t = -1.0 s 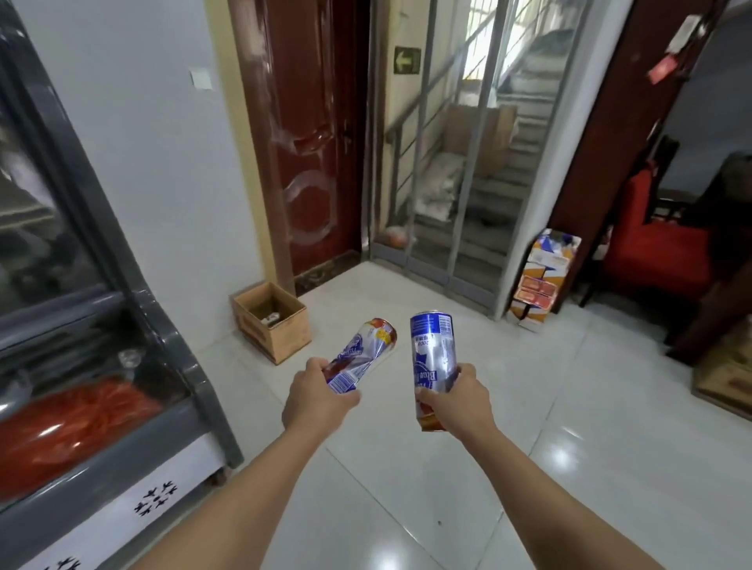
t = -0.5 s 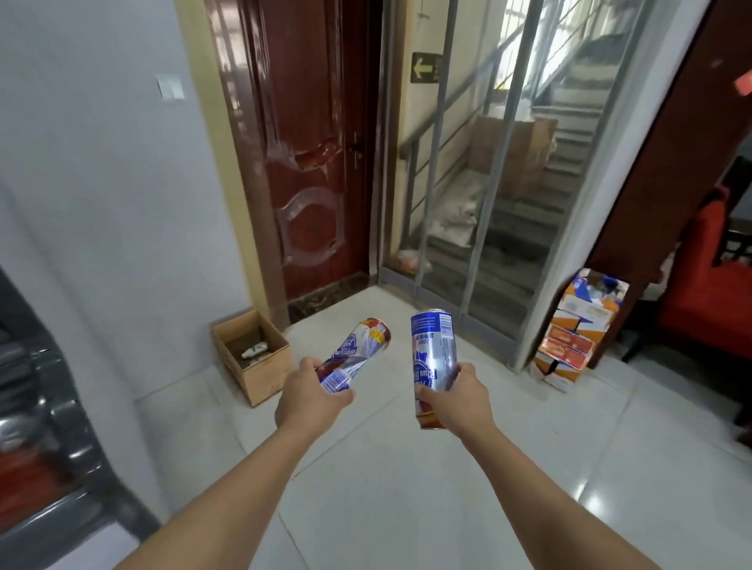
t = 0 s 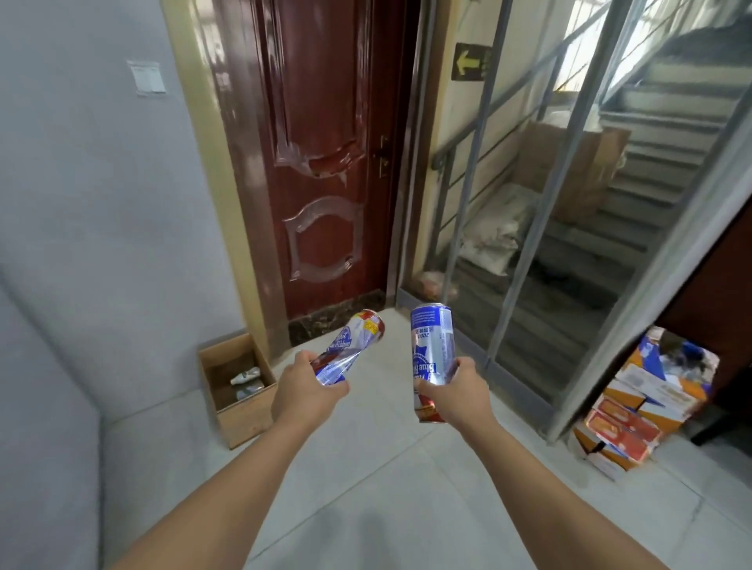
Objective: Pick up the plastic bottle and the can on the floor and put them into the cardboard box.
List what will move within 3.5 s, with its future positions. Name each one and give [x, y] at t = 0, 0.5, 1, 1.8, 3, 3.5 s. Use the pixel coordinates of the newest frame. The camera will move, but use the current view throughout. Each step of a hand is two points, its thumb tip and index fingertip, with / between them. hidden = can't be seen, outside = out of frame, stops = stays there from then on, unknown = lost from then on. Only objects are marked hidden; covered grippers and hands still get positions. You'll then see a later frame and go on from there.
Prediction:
crushed blue and silver can: [348, 347] [369, 253] [345, 233] [247, 242] [232, 345] [237, 386]
tall blue and silver can: [432, 358] [419, 254] [379, 224] [269, 228] [230, 325] [240, 373]
left hand: [347, 382]/[321, 361] [372, 273]/[348, 263] [355, 247]/[335, 243] [264, 247]/[245, 255] [242, 336]/[241, 354] [246, 378]/[245, 394]
right hand: [413, 376]/[447, 363] [408, 263]/[428, 257] [377, 233]/[386, 227] [274, 234]/[271, 228] [241, 327]/[234, 323] [250, 373]/[238, 370]

